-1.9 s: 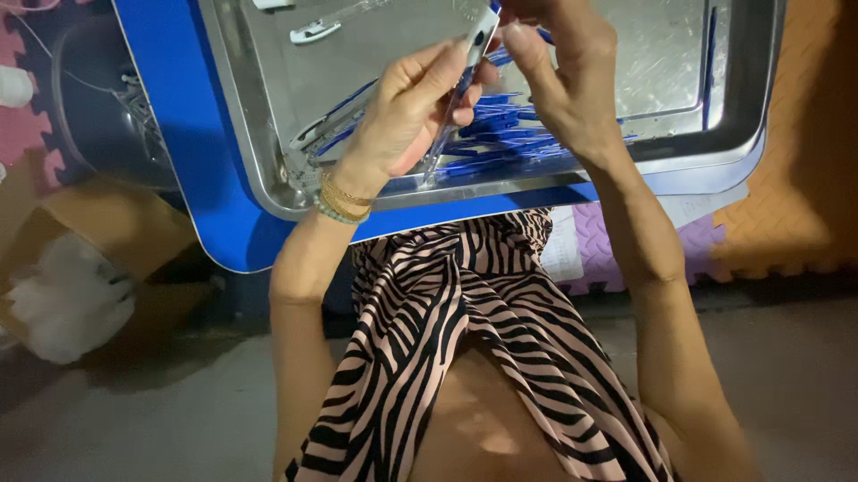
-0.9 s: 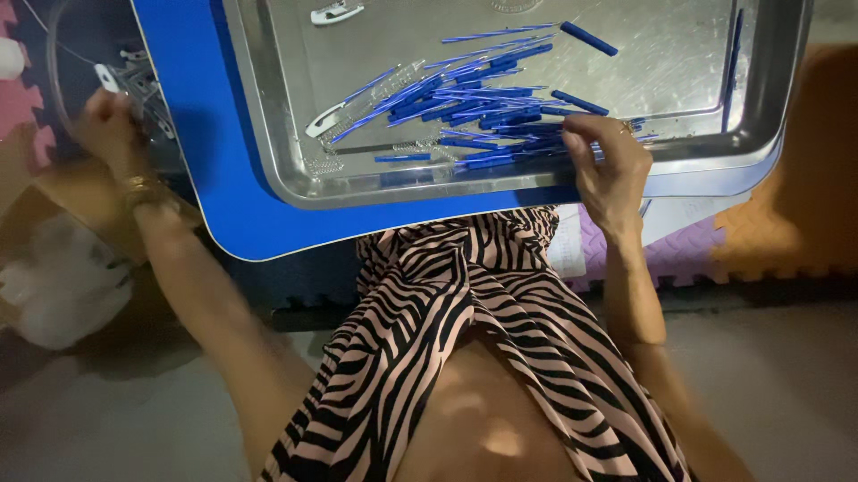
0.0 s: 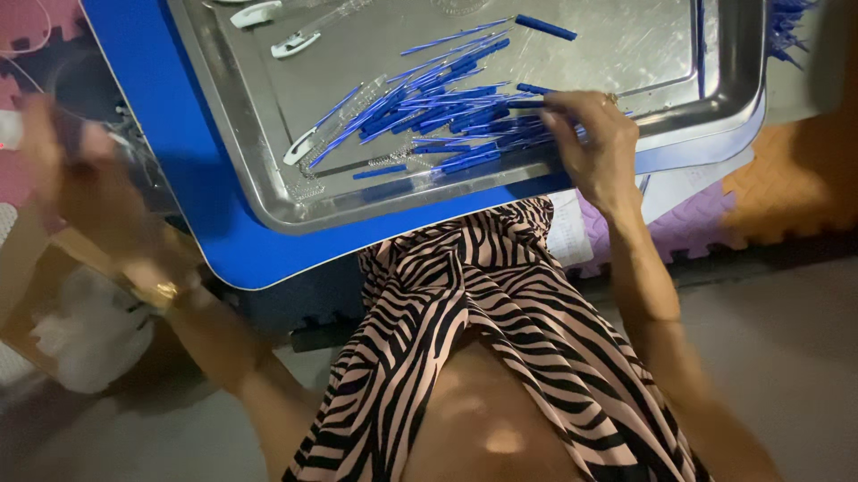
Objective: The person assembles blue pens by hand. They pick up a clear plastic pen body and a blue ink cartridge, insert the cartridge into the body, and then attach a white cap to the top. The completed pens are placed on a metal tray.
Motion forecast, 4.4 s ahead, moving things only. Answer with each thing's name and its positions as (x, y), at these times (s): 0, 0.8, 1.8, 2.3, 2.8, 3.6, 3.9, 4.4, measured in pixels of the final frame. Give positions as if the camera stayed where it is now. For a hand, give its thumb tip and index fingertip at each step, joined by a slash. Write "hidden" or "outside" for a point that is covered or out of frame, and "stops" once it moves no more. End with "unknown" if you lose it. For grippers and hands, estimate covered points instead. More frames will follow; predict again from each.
thin blue ink cartridge: hidden hidden hidden (346, 90) (371, 102) (384, 107) (384, 107) (399, 87)
small metal spring: hidden hidden hidden hidden (429, 105) (434, 108) (437, 107) (467, 102)
left hand: (92, 130)/(43, 101) (414, 80)/(415, 45) (369, 51)/(377, 26) (363, 91)/(357, 81) (416, 84)/(422, 93) (430, 86)/(425, 96) (429, 86)/(432, 94) (425, 132)/(425, 121)

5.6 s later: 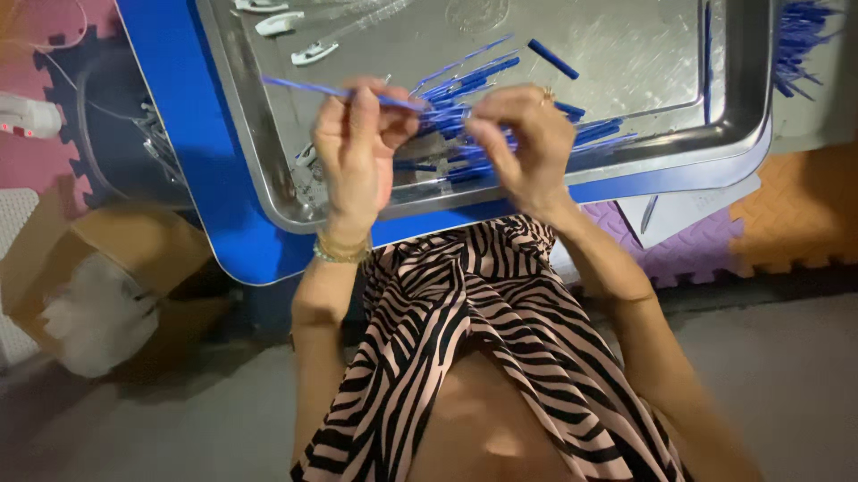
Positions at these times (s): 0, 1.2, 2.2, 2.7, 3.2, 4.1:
clear pen body with white clip: (308, 154) (308, 154) (308, 154) (337, 105) (399, 78) (401, 74)
thin blue ink cartridge: (346, 94) (364, 73) (367, 79) (241, 73) (306, 68) (343, 53)
small metal spring: (466, 116) (457, 102) (452, 108) (322, 85) (358, 89) (376, 80)
left hand: (372, 97)/(386, 89) (401, 85)/(415, 57) (402, 92)/(420, 71) (278, 76)/(287, 54) (311, 70)/(317, 44) (346, 57)/(355, 52)
right hand: (469, 121)/(478, 118) (467, 110)/(467, 99) (454, 116)/(460, 106) (373, 96)/(368, 91) (449, 74)/(442, 63) (428, 72)/(433, 66)

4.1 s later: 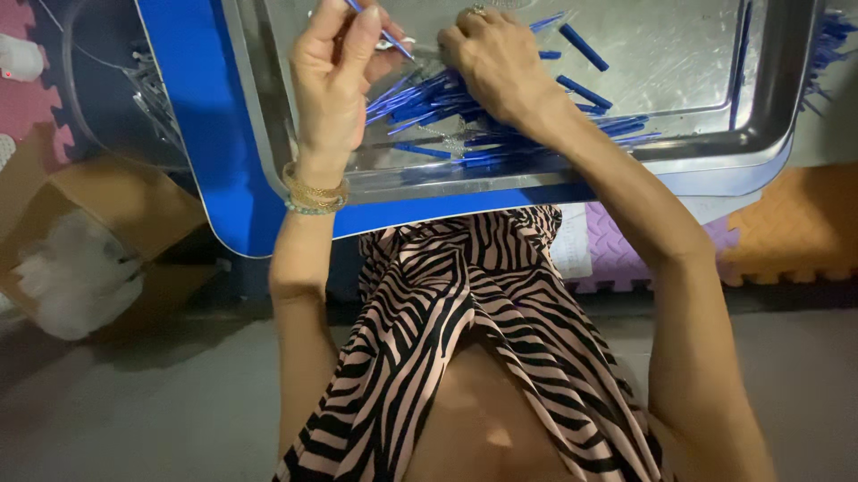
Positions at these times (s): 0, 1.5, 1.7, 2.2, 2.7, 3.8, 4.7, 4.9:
clear pen body with white clip: (424, 48) (391, 65) (411, 73) (477, 98) (504, 65) (516, 43) (488, 41) (486, 41)
dark blue pen plunger tube: (583, 47) (572, 29) (579, 37) outside (573, 4) (597, 17) (568, 15) (563, 20)
left hand: (374, 23)/(384, 19) (377, 28)/outside (403, 43)/outside (478, 65)/(498, 40) (508, 49)/outside (516, 45)/outside (515, 39)/(521, 20) (509, 30)/(518, 21)
right hand: (449, 50)/(455, 44) (572, 36)/(579, 30) (578, 44)/(583, 36) (599, 13)/outside outside outside (579, 17)/outside (589, 25)/outside

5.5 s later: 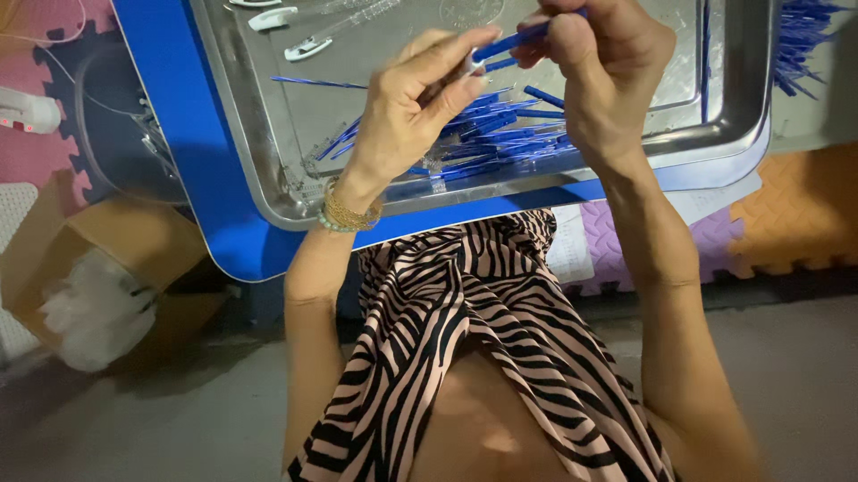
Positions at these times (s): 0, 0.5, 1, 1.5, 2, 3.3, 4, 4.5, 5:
clear pen body with white clip: (449, 80) (449, 90) (452, 94) (453, 105) (466, 111) (469, 100) (435, 97) (450, 90) (451, 88)
dark blue pen plunger tube: (523, 37) (523, 53) (520, 65) (519, 80) (508, 89) hidden (457, 19) (470, 44) (487, 21)
left hand: (480, 80)/(491, 32) (490, 91)/(493, 53) (487, 95)/(488, 66) (488, 101)/(499, 78) (499, 109)/(503, 78) (485, 106)/(481, 64) (435, 66)/(467, 42) (449, 76)/(475, 73) (449, 68)/(492, 67)
right hand: (566, 27)/(544, 11) (535, 45)/(541, 12) (540, 57)/(538, 41) (539, 67)/(550, 57) (515, 100)/(517, 76) (506, 84)/(491, 62) (486, 45)/(475, 13) (485, 46)/(482, 52) (501, 8)/(485, 13)

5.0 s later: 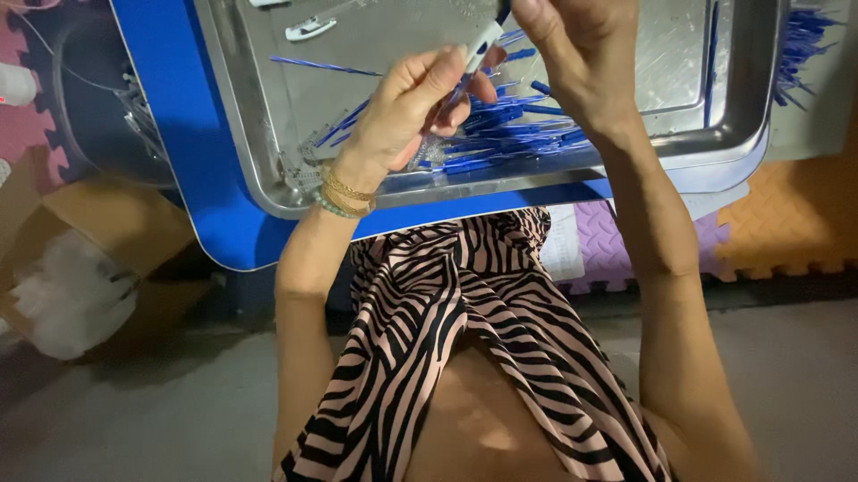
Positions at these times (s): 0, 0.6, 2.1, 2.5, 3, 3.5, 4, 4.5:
dark blue pen plunger tube: (503, 12) (516, 42) (513, 48) (513, 47) (514, 47) (525, 31) (530, 38) (534, 41)
left hand: (460, 60)/(502, 61) (479, 70)/(510, 77) (475, 107)/(491, 105) (475, 102)/(491, 103) (476, 103)/(494, 95) (475, 107)/(494, 76) (479, 112)/(482, 63) (477, 113)/(488, 70)
right hand: outside/(500, 4) (511, 22)/(518, 38) (523, 36)/(519, 31) (523, 38)/(519, 28) (525, 39)/(519, 27) (544, 17)/(525, 12) (540, 27)/(529, 22) (533, 26)/(539, 43)

